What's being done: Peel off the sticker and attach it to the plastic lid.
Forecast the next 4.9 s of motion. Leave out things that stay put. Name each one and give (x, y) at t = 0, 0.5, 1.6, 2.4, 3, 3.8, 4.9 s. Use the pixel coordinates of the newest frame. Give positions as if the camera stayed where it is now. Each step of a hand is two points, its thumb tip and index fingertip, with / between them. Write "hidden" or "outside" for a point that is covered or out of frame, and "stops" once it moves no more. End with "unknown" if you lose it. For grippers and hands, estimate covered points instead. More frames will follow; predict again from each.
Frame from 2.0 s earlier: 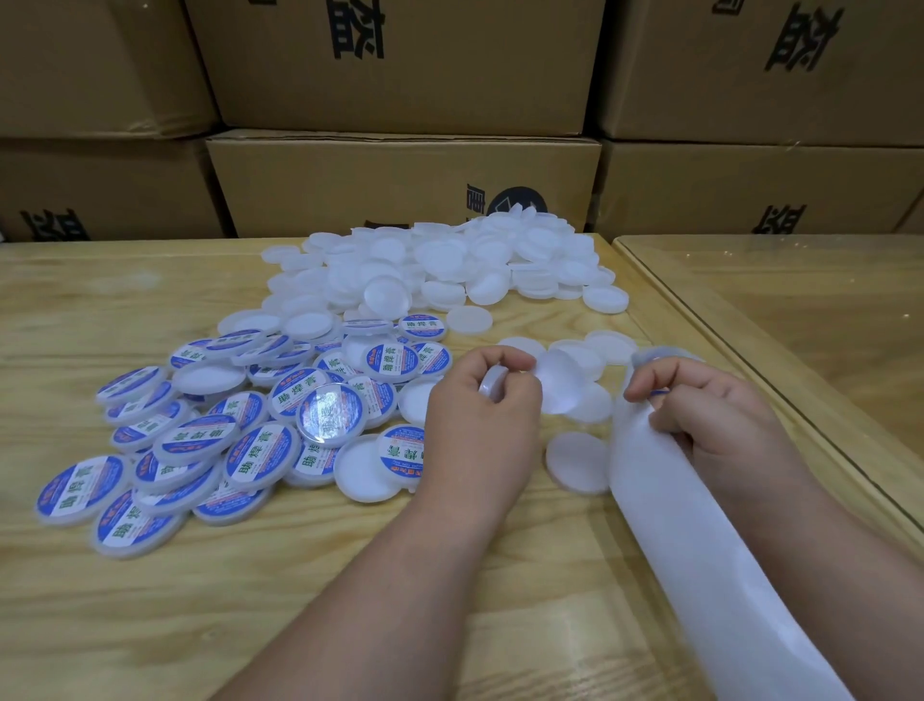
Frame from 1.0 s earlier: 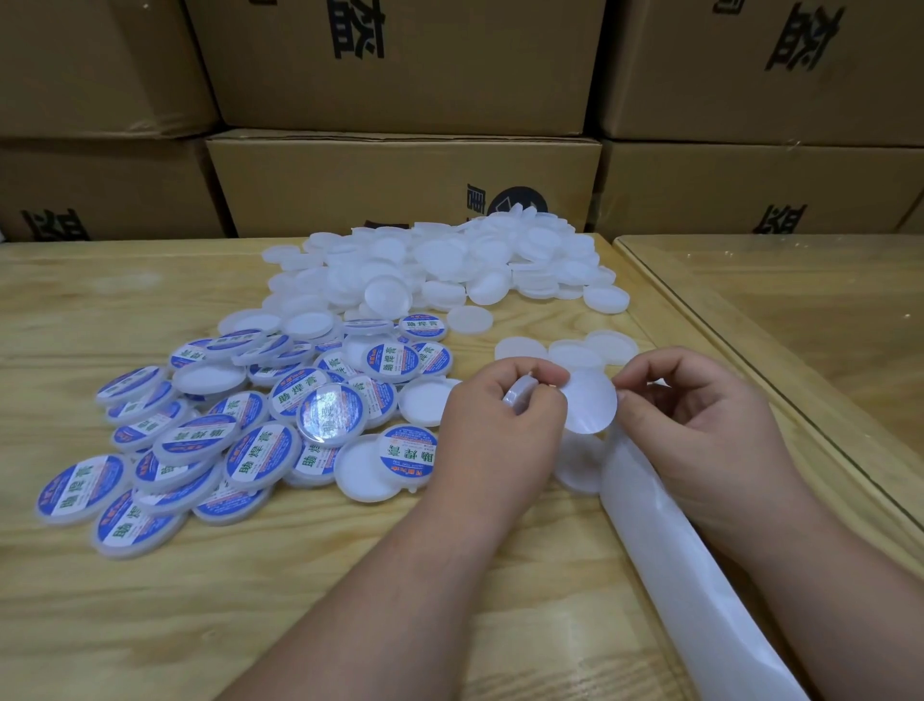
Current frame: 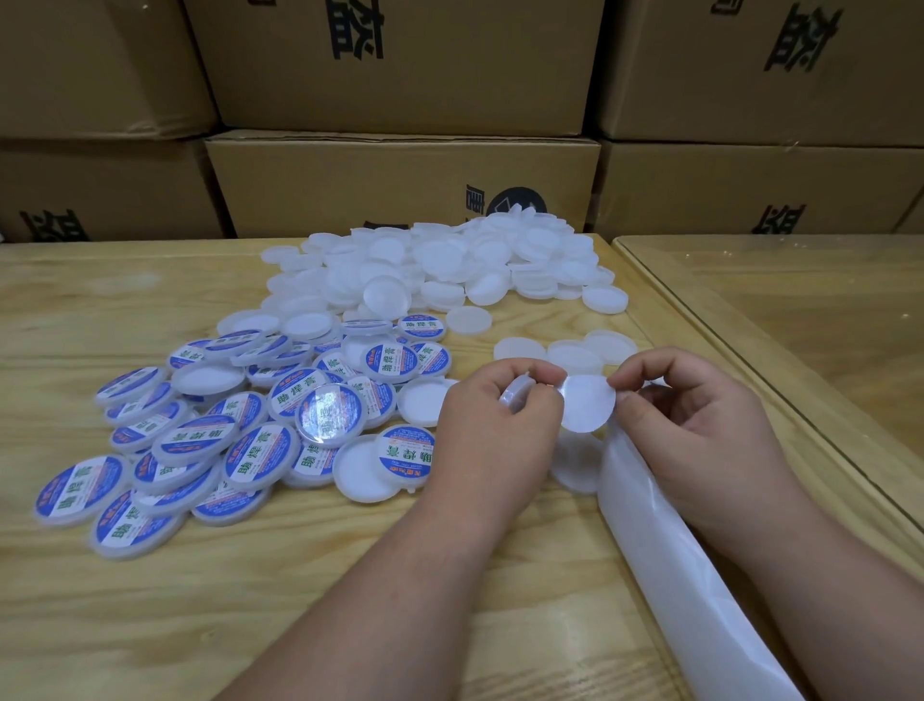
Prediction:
white sticker backing strip with roll: (676, 564) (672, 562) (670, 562) (665, 563) (671, 562) (680, 547) (677, 544)
white plastic lid: (515, 392) (509, 389) (558, 398) (559, 397) (535, 382) (482, 350) (429, 403)
round blue sticker: (585, 402) (580, 400) (566, 400) (561, 397) (538, 382) (482, 348) (429, 401)
left hand: (543, 398)/(572, 368) (535, 394)/(564, 365) (551, 396)/(593, 359) (551, 409)/(602, 353) (561, 383)/(565, 339) (486, 334)/(523, 356) (565, 416)/(584, 362)
right hand: (611, 397)/(609, 391) (612, 404)/(604, 392) (600, 407)/(596, 434) (596, 403)/(590, 432) (615, 406)/(560, 387) (622, 376)/(647, 409) (618, 385)/(656, 432)

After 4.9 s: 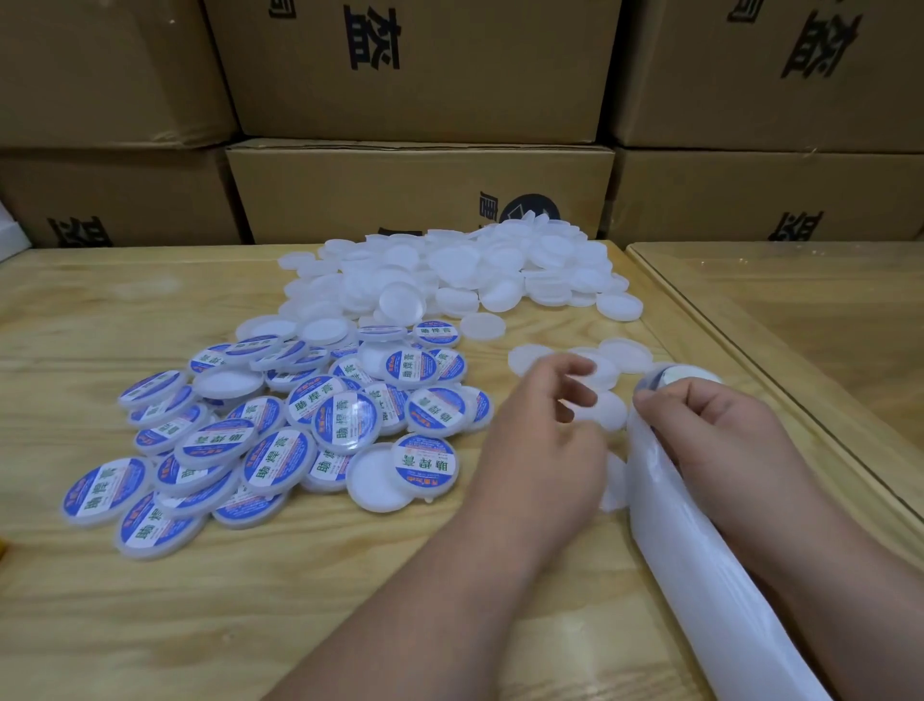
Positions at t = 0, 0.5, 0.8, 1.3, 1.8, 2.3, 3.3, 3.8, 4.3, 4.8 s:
white sticker backing strip with roll: (696, 556) (704, 565) (705, 573) (683, 570) (691, 574) (698, 568) (678, 560) (678, 563) (619, 553) (681, 561)
white plastic lid: (614, 481) (608, 457) (613, 461) (604, 456) (608, 454) (603, 450) (569, 417) stops
left hand: (581, 425)/(601, 371) (624, 455)/(577, 398) (632, 467)/(599, 424) (624, 456)/(597, 409) (612, 450)/(603, 411) (617, 456)/(590, 388) (613, 401)/(599, 391) (605, 396)/(603, 378) (598, 403)/(597, 390) (609, 412)/(604, 393)
right hand: (635, 394)/(674, 442) (618, 403)/(628, 429) (614, 399)/(631, 433) (603, 410)/(610, 416) (624, 429)/(627, 430) (636, 441)/(627, 435) (601, 427)/(587, 425) (605, 428)/(595, 425) (584, 446)/(595, 447) (609, 454)/(588, 449)

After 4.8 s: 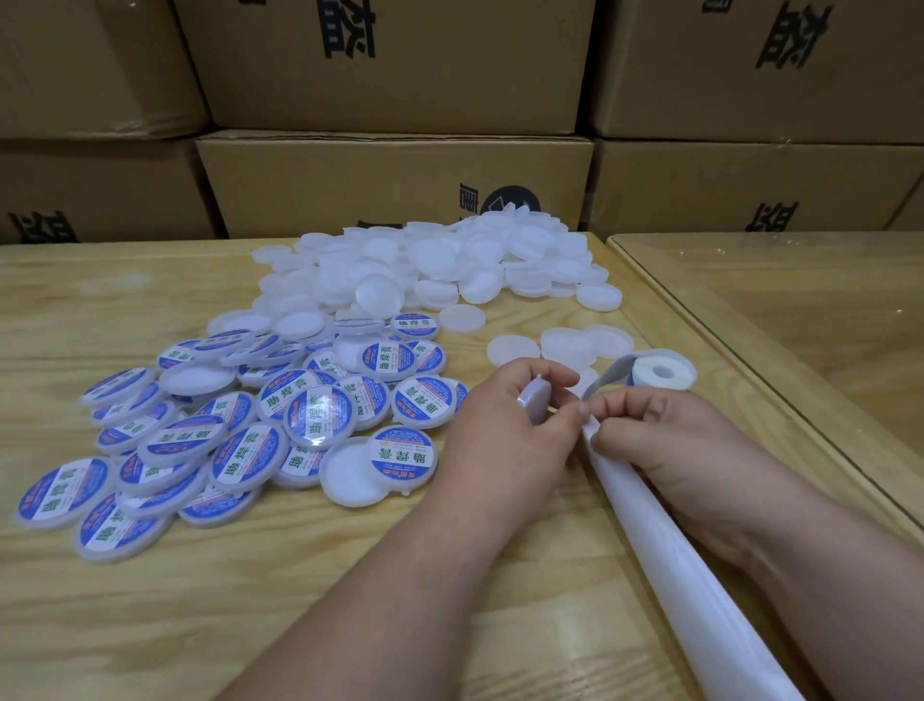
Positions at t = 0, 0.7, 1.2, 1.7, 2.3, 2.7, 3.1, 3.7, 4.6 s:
white sticker backing strip with roll: (657, 546) (692, 534) (644, 539) (675, 537) (663, 550) stops
white plastic lid: (533, 400) (518, 391) (506, 386) (482, 378) (504, 385) (502, 385) (510, 403) (537, 393) (541, 390)
round blue sticker: hidden (565, 400) (558, 394) (554, 369) (579, 380) (580, 388) (585, 352) (550, 397) (543, 390)
left hand: (585, 400)/(580, 380) (541, 397)/(561, 378) (547, 384)/(562, 361) (514, 382)/(541, 355) (539, 387)/(569, 379) (540, 380)/(571, 381) (496, 362)/(531, 324) (523, 374)/(564, 353) (547, 365)/(566, 346)
right hand: (585, 441)/(565, 437) (638, 431)/(606, 401) (614, 380)/(627, 429) (618, 404)/(677, 430) (604, 389)/(604, 375) (593, 389)/(600, 372) (600, 387)/(606, 393) (583, 412)/(577, 432) (572, 397)/(561, 427)

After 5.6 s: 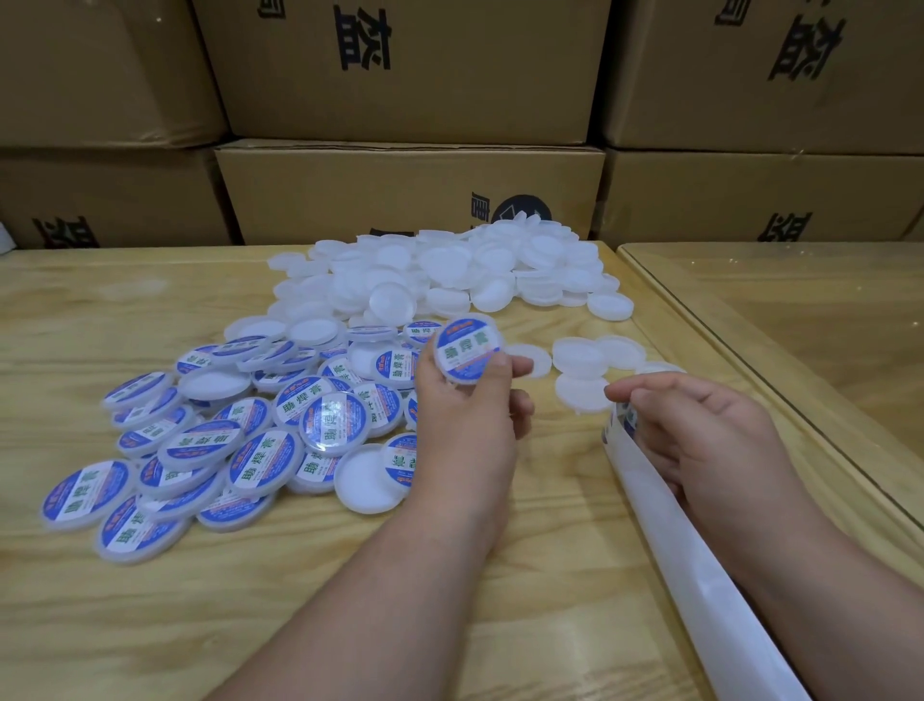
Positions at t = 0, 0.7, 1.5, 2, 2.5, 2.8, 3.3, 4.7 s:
white sticker backing strip with roll: (679, 556) (689, 558) (695, 570) (696, 585) (696, 596) (689, 596) (648, 567) (677, 558)
white plastic lid: (469, 350) (408, 381) stops
round blue sticker: (469, 348) (408, 379) stops
white plastic lid: (580, 356) (580, 356) (606, 380) (596, 381) (565, 392) (547, 401) (564, 414) (515, 392)
white plastic lid: hidden hidden (605, 387) (597, 371) (573, 389) (535, 392) (554, 406) hidden
left hand: (498, 353)/(475, 327) (561, 440)/(610, 395) (634, 391)/(607, 357) (620, 382)/(614, 359) (601, 391)/(577, 376) (567, 400)/(566, 342) (615, 408)/(600, 400) (541, 399)/(560, 379)
right hand: (639, 399)/(603, 392) (626, 405)/(606, 410) (640, 411)/(665, 458) (627, 399)/(657, 438) (603, 410)/(637, 448) (626, 440)/(629, 459) (600, 426)/(617, 450) (648, 423)/(637, 409)

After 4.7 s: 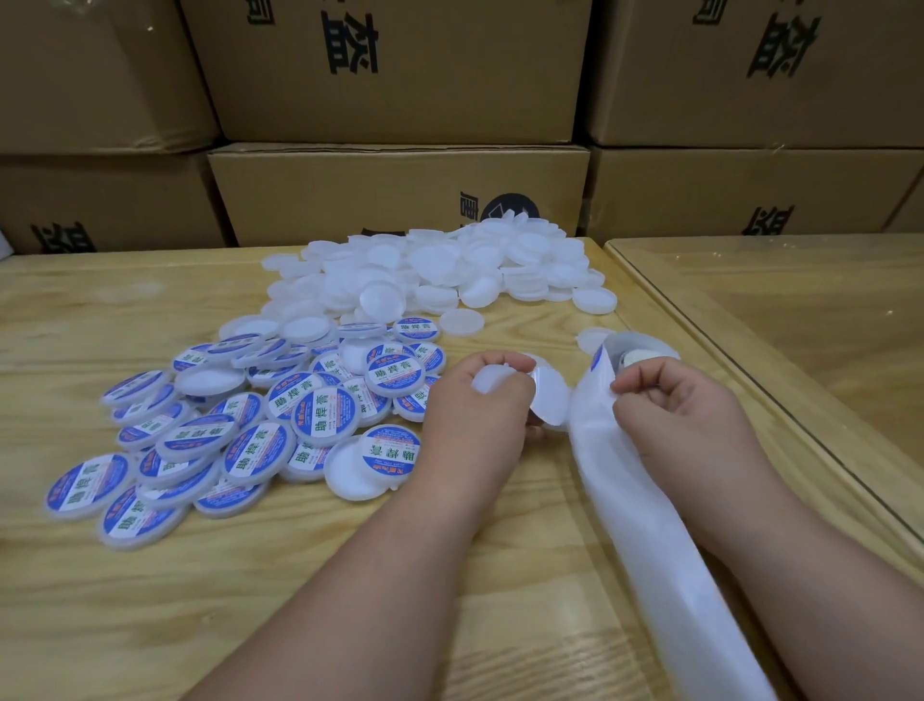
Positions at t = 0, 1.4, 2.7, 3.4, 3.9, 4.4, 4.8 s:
white sticker backing strip with roll: (650, 535) (653, 553) (652, 554) (640, 552) (643, 536) (658, 531) (661, 532)
white plastic lid: (494, 380) (536, 389) (550, 393) (510, 365) (413, 354) (398, 415) (398, 415)
round blue sticker: (549, 392) (557, 396) (557, 395) (513, 365) (410, 353) (398, 414) (398, 414)
white plastic lid: hidden (515, 396) (523, 380) (486, 369) (442, 375) (443, 360) (518, 373)
left hand: (521, 388)/(538, 368) (523, 354)/(558, 347) (556, 378)/(577, 353) (550, 358)/(527, 330) (361, 344)/(448, 323) (470, 341)/(445, 318) (542, 366)/(549, 339)
right hand: (624, 409)/(612, 396) (575, 398)/(619, 436) (578, 400)/(558, 401) (567, 408)/(551, 360) (606, 392)/(587, 395) (592, 387)/(611, 416) (602, 405)/(601, 421)

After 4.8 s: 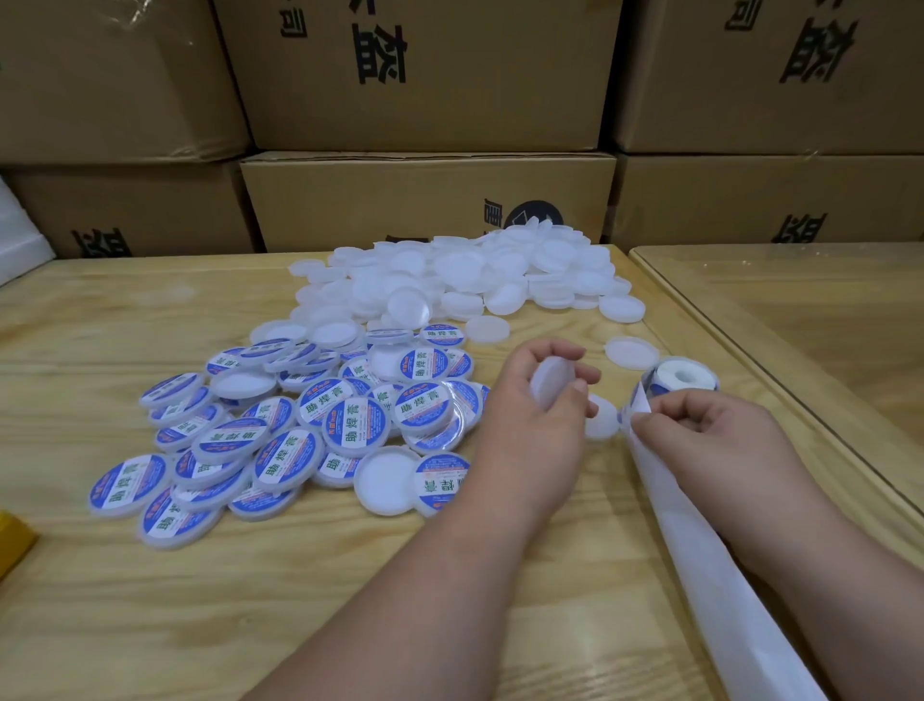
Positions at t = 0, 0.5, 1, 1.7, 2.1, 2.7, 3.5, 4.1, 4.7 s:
white sticker backing strip with roll: (699, 549) (703, 555) (692, 556) (689, 557) (690, 556) (701, 564) (701, 572) (696, 569) (694, 568)
white plastic lid: (552, 383) (572, 398) (579, 403) (539, 384) (548, 387) (560, 396) (582, 393) stops
round blue sticker: hidden (625, 398) (616, 392) (604, 383) (617, 385) (629, 360) (601, 396) (604, 397) (595, 398)
left hand: (576, 376)/(585, 349) (632, 392)/(607, 370) (623, 400)/(615, 377) (570, 396)/(590, 365) (582, 394)/(603, 378) (543, 378)/(567, 360) (577, 395)/(611, 356) (586, 356)/(622, 359) (596, 367)/(613, 355)
right hand: (635, 416)/(634, 433) (627, 428)/(597, 420) (615, 406)/(627, 414) (653, 402)/(647, 386) (640, 396)/(638, 385) (649, 373)/(657, 392) (628, 392)/(618, 406) (625, 392)/(603, 399) (625, 391)/(603, 399)

